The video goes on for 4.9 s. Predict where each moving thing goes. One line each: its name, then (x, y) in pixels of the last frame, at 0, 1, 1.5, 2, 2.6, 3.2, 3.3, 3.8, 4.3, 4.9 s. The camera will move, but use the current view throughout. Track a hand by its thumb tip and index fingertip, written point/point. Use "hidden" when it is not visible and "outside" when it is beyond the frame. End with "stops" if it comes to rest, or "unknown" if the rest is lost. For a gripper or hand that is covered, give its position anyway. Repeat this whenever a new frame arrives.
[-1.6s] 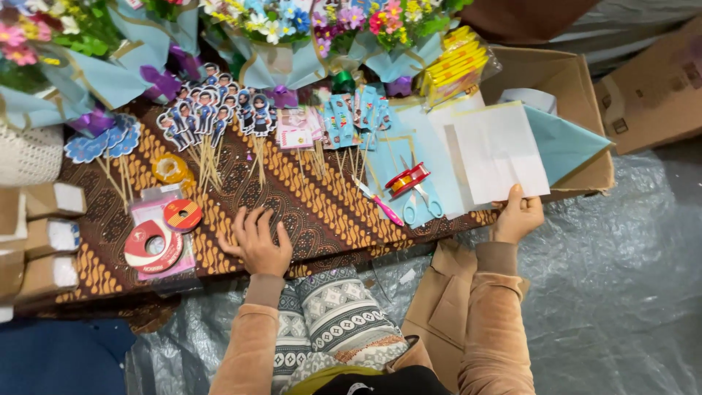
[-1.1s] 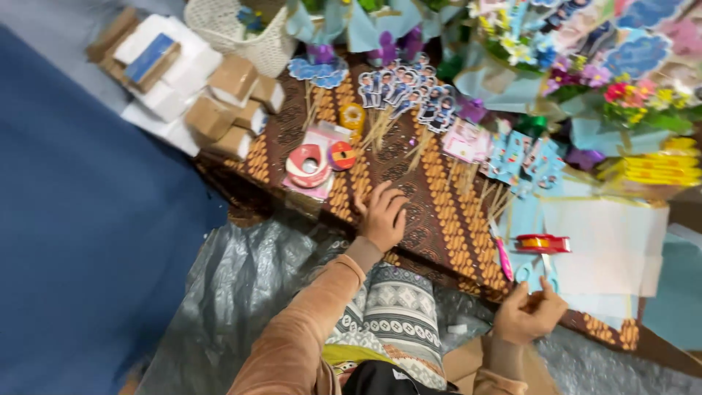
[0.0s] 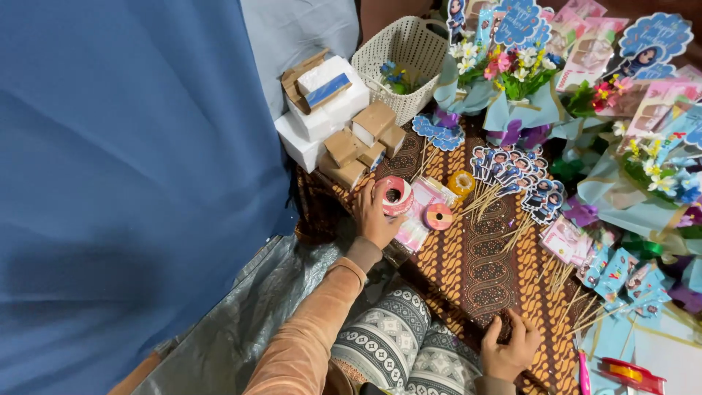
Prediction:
white foam block: (326, 79) (337, 72) (397, 86) (500, 304) (497, 307) (530, 368) (529, 366) (525, 365) (536, 367) (529, 341)
folded cardboard piece with blue edge: (301, 79) (330, 85) (371, 103) (485, 299) (460, 299) (489, 360) (490, 359) (493, 339) (490, 312) (464, 268)
left hand: (405, 217)/(386, 184) (338, 104)/(319, 47) (378, 136)/(370, 74) (516, 337)/(485, 265) (455, 299)/(449, 275) outside/(517, 349) (487, 390)/(520, 355) (479, 371)/(501, 341) (463, 321)/(467, 288) (484, 325)/(476, 273)
right hand: (500, 317)/(511, 311) (407, 234)/(419, 216) (434, 250)/(441, 236) (496, 352)/(525, 331) (511, 348)/(525, 334) (509, 387)/(535, 377) (502, 378)/(533, 375) (501, 375)/(528, 383) (519, 377)/(531, 370) (509, 353)/(535, 335)

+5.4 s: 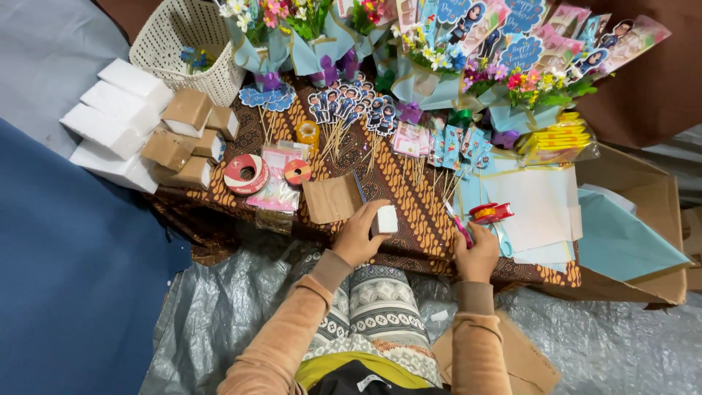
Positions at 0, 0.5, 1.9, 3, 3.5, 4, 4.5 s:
pink-handled knife: (458, 225) (451, 222) (409, 232) (403, 230) stops
left hand: (390, 237)/(389, 201) (394, 231)/(393, 201) (391, 221)/(388, 199) stops
right hand: (454, 233)/(466, 222) (456, 234)/(457, 231) (409, 250)/(411, 235) (401, 246)/(404, 255) stops

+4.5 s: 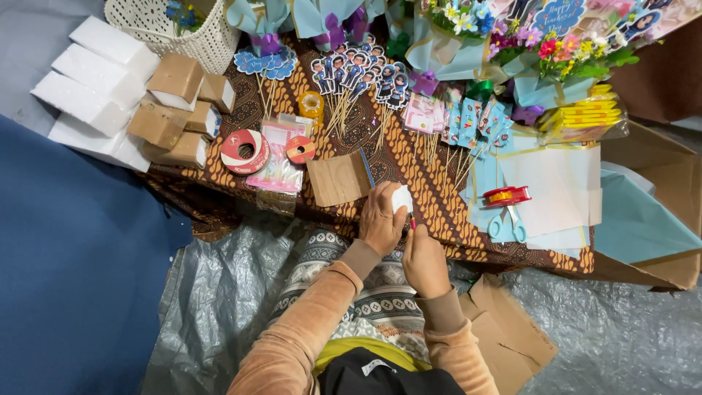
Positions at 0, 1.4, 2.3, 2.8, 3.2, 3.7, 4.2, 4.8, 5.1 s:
white foam block: (401, 200) (403, 200) (403, 201) (404, 201) (405, 200) (405, 198) (404, 200) (387, 202) (382, 207)
left hand: (402, 209)/(400, 187) (402, 208)/(400, 187) (403, 208)/(400, 187) (403, 208)/(400, 186) (402, 209)/(400, 186) (403, 209)/(401, 187) (401, 208)/(400, 186) (388, 210)/(387, 182) (348, 197)/(369, 177)
right hand: (409, 232)/(410, 246) (407, 233)/(408, 245) (406, 233)/(406, 244) (402, 237)/(404, 241) (403, 239)/(405, 242) (400, 240)/(402, 240) (400, 242)/(402, 240) (412, 229)/(402, 232) (418, 226)/(409, 226)

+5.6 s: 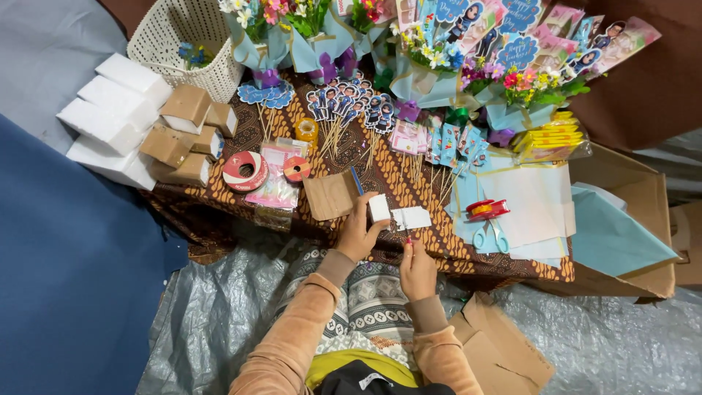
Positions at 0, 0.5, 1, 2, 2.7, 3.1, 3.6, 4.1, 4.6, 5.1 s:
white foam block: (378, 208) (386, 211) (389, 210) (389, 210) (377, 213) (374, 216) (359, 228) (353, 228) (364, 237) (368, 241)
pink-handled knife: (408, 235) (394, 239) (393, 239) (388, 236) (401, 236) (394, 235) (410, 242) (400, 264) (390, 284) (389, 288)
left hand: (390, 218)/(376, 191) (394, 223)/(384, 197) (396, 222)/(386, 196) (398, 222)/(387, 196) (381, 219)/(373, 192) (373, 215)/(365, 190) (338, 201)/(369, 203) (323, 208)/(354, 204) (338, 215)/(351, 222) (343, 218)/(358, 219)
right hand: (407, 246)/(405, 248) (392, 254)/(394, 256) (391, 254)/(392, 255) (384, 250)/(390, 250) (401, 245)/(396, 251) (393, 244)/(395, 251) (415, 249)/(411, 252) (402, 274)/(393, 259) (401, 293)/(393, 269) (399, 295)/(391, 272)

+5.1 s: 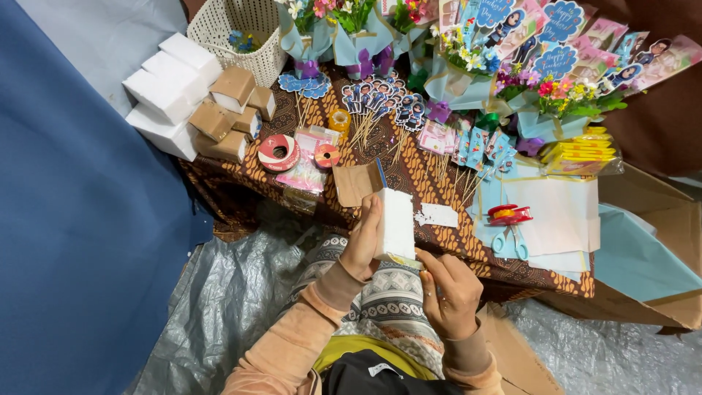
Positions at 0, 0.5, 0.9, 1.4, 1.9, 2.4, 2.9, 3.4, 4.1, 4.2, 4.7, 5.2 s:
white foam block: (395, 224) (399, 232) (398, 230) (397, 229) (409, 237) (425, 236) (435, 238) (423, 236) (377, 216) (386, 218) (389, 251) (420, 214)
folded cardboard piece with blue edge: (358, 183) (358, 183) (358, 183) (358, 183) (358, 183) (358, 183) (358, 183) (358, 183) (358, 183) (358, 183) (362, 184) (367, 195)
pink-handled knife: (415, 264) (423, 270) (439, 263) (436, 258) (455, 266) (469, 263) (472, 248) (453, 240) (470, 215) stops
left hand: (374, 200)/(388, 203) (381, 203)/(391, 213) (381, 201)/(396, 208) (379, 201)/(393, 208) (399, 217)/(409, 196) (427, 255)/(434, 212) (397, 225)/(413, 221) (404, 226)/(413, 217) (370, 221)/(367, 207) (379, 225)/(372, 209) (342, 195)/(336, 176) (347, 210)/(345, 181)
right hand: (424, 272)/(418, 251) (432, 278)/(422, 264) (446, 271)/(436, 259) (445, 266)/(436, 258) (438, 261)/(433, 251) (454, 255)/(427, 242) (462, 234)/(437, 233) (443, 234)/(428, 243) (420, 217)/(433, 204) (396, 226)/(399, 213) (393, 259)/(392, 251) (419, 217)/(424, 207)

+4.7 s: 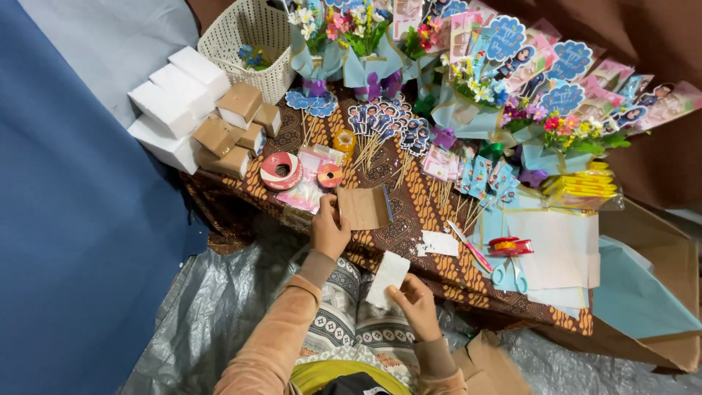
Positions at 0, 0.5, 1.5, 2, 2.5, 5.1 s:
white foam block: (387, 279) (422, 243) (431, 246) (401, 269) (406, 273) (407, 205)
folded cardboard piece with blue edge: (363, 207) (369, 219) (368, 220) (357, 215) (373, 223) (391, 210)
left hand: (342, 219)/(337, 199) (347, 235)/(347, 206) (348, 239)/(343, 211) (338, 237)/(331, 210) (354, 244)/(348, 217) (368, 235)/(376, 237)
right hand: (391, 288)/(390, 279) (419, 246)/(425, 236) (434, 245)/(438, 240) (407, 274)/(408, 263) (409, 277)/(415, 271) outside

